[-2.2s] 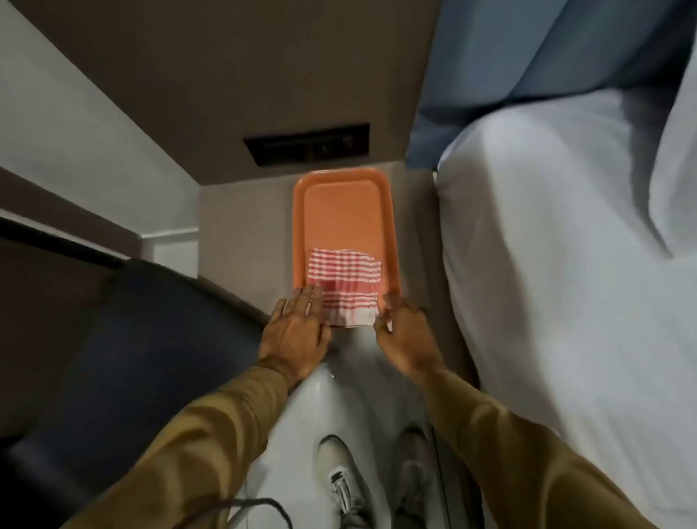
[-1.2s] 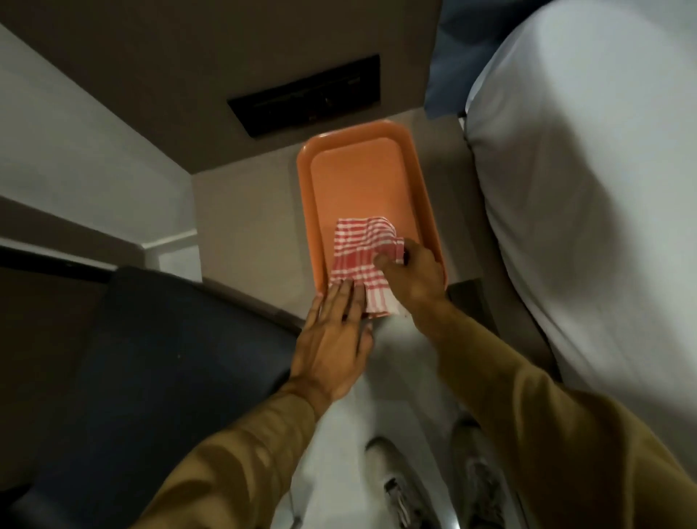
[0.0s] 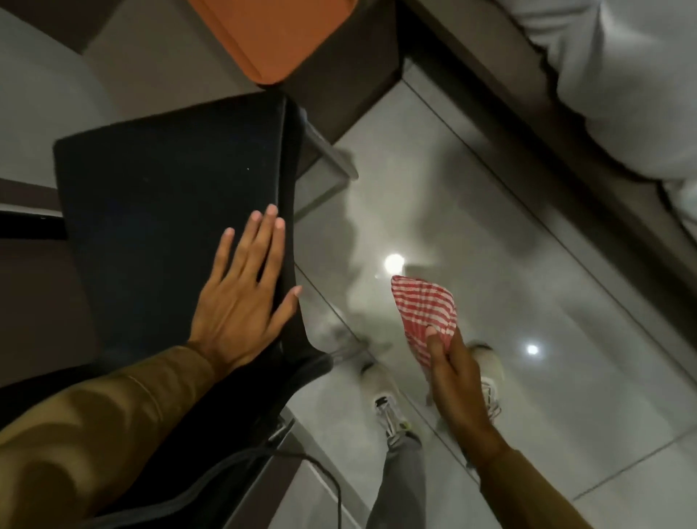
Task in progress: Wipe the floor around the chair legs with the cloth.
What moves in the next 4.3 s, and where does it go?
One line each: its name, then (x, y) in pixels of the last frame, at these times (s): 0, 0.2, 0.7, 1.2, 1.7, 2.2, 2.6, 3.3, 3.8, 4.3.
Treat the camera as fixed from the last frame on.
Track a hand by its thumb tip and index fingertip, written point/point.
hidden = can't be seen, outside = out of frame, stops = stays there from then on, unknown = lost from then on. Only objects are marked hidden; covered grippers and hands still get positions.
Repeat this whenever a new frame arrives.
red and white checkered cloth: (426, 313) (422, 335) (342, 343) (351, 340) (339, 340) (347, 346) (371, 289) (386, 324) (396, 336) (337, 355)
left hand: (297, 283)/(275, 221) (311, 294)/(293, 235) (323, 294)/(310, 242) (320, 291)/(311, 240) (321, 294)/(314, 244) (316, 300)/(321, 253) (333, 320)/(341, 277) (329, 269)/(345, 267) (321, 258)/(313, 218) (315, 265)/(274, 217)
right hand: (434, 332)/(428, 315) (423, 364)/(422, 346) (340, 369)/(329, 358) (357, 347)/(352, 339) (341, 367)/(357, 344) (347, 358)/(354, 342) (368, 329)/(363, 311) (413, 325)/(415, 295) (408, 323)/(399, 305) (331, 360)/(334, 344)

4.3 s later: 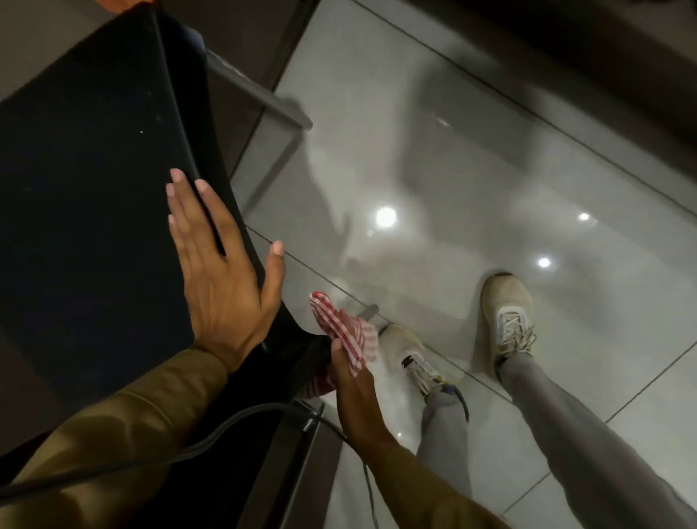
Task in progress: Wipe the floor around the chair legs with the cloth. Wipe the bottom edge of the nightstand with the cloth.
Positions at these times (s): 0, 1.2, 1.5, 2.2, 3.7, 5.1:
red and white checkered cloth: (341, 333) (347, 322) (340, 329) (342, 323) (380, 281) (249, 60)
left hand: (273, 234)/(197, 186) (255, 236)/(193, 187) (256, 236)/(192, 187) (258, 236)/(194, 187) (231, 211)/(177, 159) outside
right hand: (332, 343)/(334, 322) (357, 320)/(351, 303) (349, 342)/(339, 319) (354, 334)/(341, 318) (388, 284)/(385, 266) (256, 73)/(244, 53)

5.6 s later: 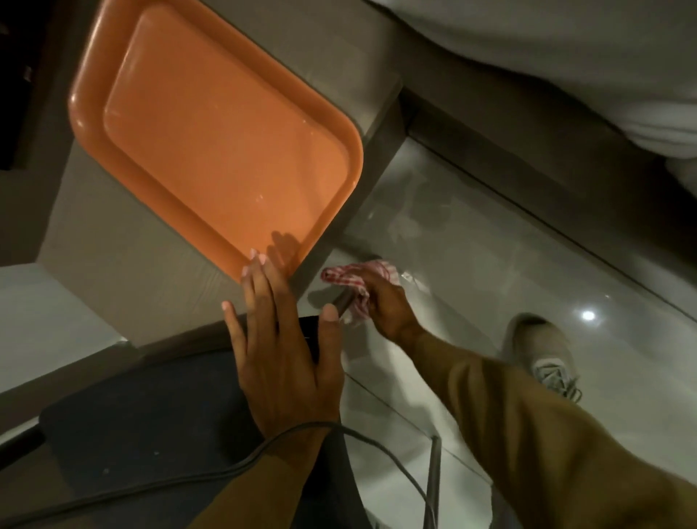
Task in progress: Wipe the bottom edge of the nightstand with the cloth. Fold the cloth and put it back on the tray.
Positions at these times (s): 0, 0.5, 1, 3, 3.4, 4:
red and white checkered cloth: (360, 282) (340, 303) (363, 277) (348, 284) (353, 282) (341, 315)
left hand: (324, 302)/(265, 258) (322, 304)/(259, 260) (321, 303)/(262, 256) (312, 300)/(275, 263) (305, 304)/(265, 261) (293, 293)/(256, 222)
right hand: (369, 275)/(361, 270) (350, 343)/(335, 309) (367, 294)/(362, 272) (355, 305)/(348, 281) (362, 309)/(349, 283) (385, 258)/(308, 237)

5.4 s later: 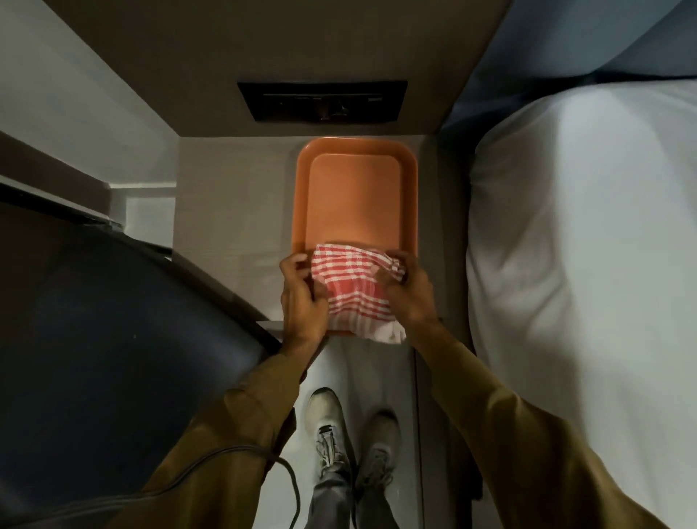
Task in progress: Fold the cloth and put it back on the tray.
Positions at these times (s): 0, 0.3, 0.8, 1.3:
left hand: (314, 283)/(305, 261) (344, 303)/(333, 261) (328, 299)/(330, 263) (342, 311)/(326, 252)
right hand: (377, 265)/(387, 252) (382, 262)/(399, 236) (352, 294)/(377, 253) (364, 312)/(369, 265)

